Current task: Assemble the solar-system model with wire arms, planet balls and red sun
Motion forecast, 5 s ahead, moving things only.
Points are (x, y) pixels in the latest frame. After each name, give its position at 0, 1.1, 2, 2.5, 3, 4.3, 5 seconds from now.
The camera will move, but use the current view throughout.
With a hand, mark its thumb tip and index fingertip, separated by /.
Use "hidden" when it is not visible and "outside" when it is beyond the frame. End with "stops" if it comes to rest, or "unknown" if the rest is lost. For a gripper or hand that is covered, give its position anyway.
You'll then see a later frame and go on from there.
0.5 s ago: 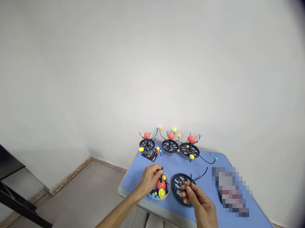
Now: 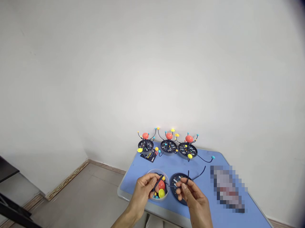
long curved black wire arm: (184, 185) (186, 190) (193, 203) (195, 205) (205, 196) (199, 200) (199, 201)
straight black connector rod with ring: (157, 183) (170, 197) (170, 200) (171, 201) (167, 197) (169, 198) (172, 200)
left hand: (159, 176)/(161, 179) (166, 195)/(170, 197) (168, 204)/(174, 195) (169, 205)/(171, 199) (160, 197)/(165, 196) (161, 195)/(165, 200) (164, 199)/(169, 199)
right hand: (182, 182)/(179, 180) (180, 191)/(176, 185) (179, 196)/(175, 196) (180, 196)/(177, 198) (191, 191)/(186, 196) (187, 195)/(186, 205) (187, 196)/(186, 207)

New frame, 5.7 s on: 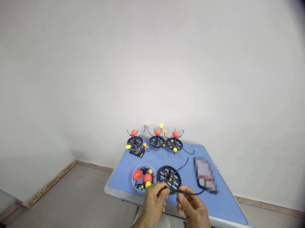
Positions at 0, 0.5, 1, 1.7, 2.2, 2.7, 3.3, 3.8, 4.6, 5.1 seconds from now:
long curved black wire arm: (196, 194) (197, 187) (190, 191) (192, 194) (194, 194) (191, 195) (188, 196) (185, 200) (191, 191) (192, 191)
straight black connector rod with ring: (173, 189) (174, 172) (174, 174) (175, 175) (176, 177) (176, 177) stops
left hand: (170, 187)/(172, 192) (167, 167)/(172, 163) (168, 170)/(174, 170) (167, 170)/(174, 172) (168, 169)/(174, 172) (167, 170)/(174, 172) (167, 173)/(173, 174) (166, 177)/(170, 177) (167, 175)/(168, 178) (167, 173)/(169, 172)
right hand: (181, 192)/(179, 189) (178, 174)/(179, 177) (176, 177)/(177, 179) (177, 178)/(177, 179) (171, 192)/(170, 192) unknown

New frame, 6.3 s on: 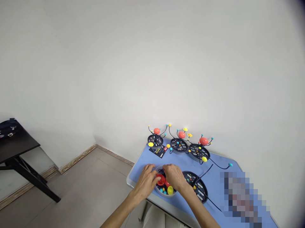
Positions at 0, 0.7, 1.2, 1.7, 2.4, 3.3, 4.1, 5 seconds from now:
short curved black wire arm: hidden hidden hidden hidden (174, 170) (175, 177) (173, 174) (182, 169)
left hand: (158, 176)/(159, 178) (157, 173)/(160, 176) (158, 170)/(162, 172) (156, 173)/(161, 169) (155, 170)/(160, 167) (161, 183)/(163, 169) (163, 171)/(168, 170) (162, 171)/(167, 175)
right hand: (168, 170)/(164, 172) (171, 165)/(169, 169) (167, 168)/(168, 170) (161, 169)/(162, 164) (174, 166)/(173, 170) (179, 174)/(175, 179) (178, 173)/(175, 178) (183, 173)/(183, 178)

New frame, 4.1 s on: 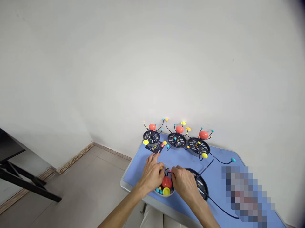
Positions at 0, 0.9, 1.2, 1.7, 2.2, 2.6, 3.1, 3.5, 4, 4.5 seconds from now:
short curved black wire arm: (171, 173) (180, 169) (192, 175) (198, 197) (200, 217) (204, 218) (213, 221) (220, 227) outside outside
straight black connector rod with ring: hidden hidden hidden (177, 198) (184, 223) (186, 222) (181, 216) (179, 213) (184, 214) (189, 215)
left hand: (159, 171)/(165, 169) (158, 171)/(164, 174) (161, 164)/(166, 164) (177, 203)/(176, 197) outside/(189, 223) outside/(183, 216) (171, 218)/(172, 210) (169, 213)/(170, 206) (174, 210)/(176, 206) (177, 211)/(180, 207)
right hand: (176, 172)/(173, 177) (180, 174)/(181, 179) (187, 178)/(189, 180) (197, 202)/(190, 194) (196, 221)/(193, 216) (199, 222)/(195, 215) (210, 223)/(202, 217) (214, 227)/(208, 222) (217, 225)/(211, 224) outside/(210, 225)

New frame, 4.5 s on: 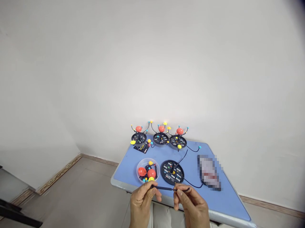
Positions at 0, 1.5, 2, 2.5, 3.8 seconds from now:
short curved black wire arm: (184, 190) (185, 186) (187, 184) (173, 180) (159, 168)
straight black connector rod with ring: (163, 188) (167, 188) (173, 191) (173, 204) (168, 177)
left hand: (154, 186)/(157, 185) (161, 187)/(164, 186) (169, 193)/(171, 193) (167, 178)/(169, 181) (163, 164)/(164, 169)
right hand: (178, 189)/(176, 190) (177, 186)/(176, 185) (181, 184)/(177, 185) (171, 184)/(170, 195) (169, 180)/(168, 178)

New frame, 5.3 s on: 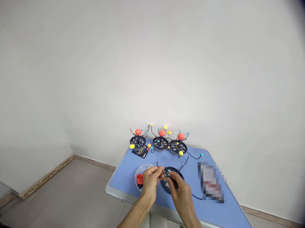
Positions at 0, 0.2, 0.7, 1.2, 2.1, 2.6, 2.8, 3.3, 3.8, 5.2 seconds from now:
short curved black wire arm: (160, 169) (160, 171) (160, 161) (161, 159) (161, 162) stops
straight black connector rod with ring: (169, 177) (168, 178) (171, 169) (171, 167) (170, 169) (170, 172) (170, 173) (172, 173) (171, 172) (167, 171)
left hand: (165, 166)/(165, 171) (166, 167)/(167, 172) (165, 158)/(166, 162) (168, 156)/(166, 161) unknown
right hand: (169, 177)/(166, 174) (171, 178)/(166, 178) (175, 174)/(176, 169) (176, 170)/(174, 170) (177, 173)/(173, 175) (177, 177)/(174, 181) (177, 177)/(173, 181) (177, 176)/(174, 179) (176, 176)/(175, 176) (169, 178)/(169, 182)

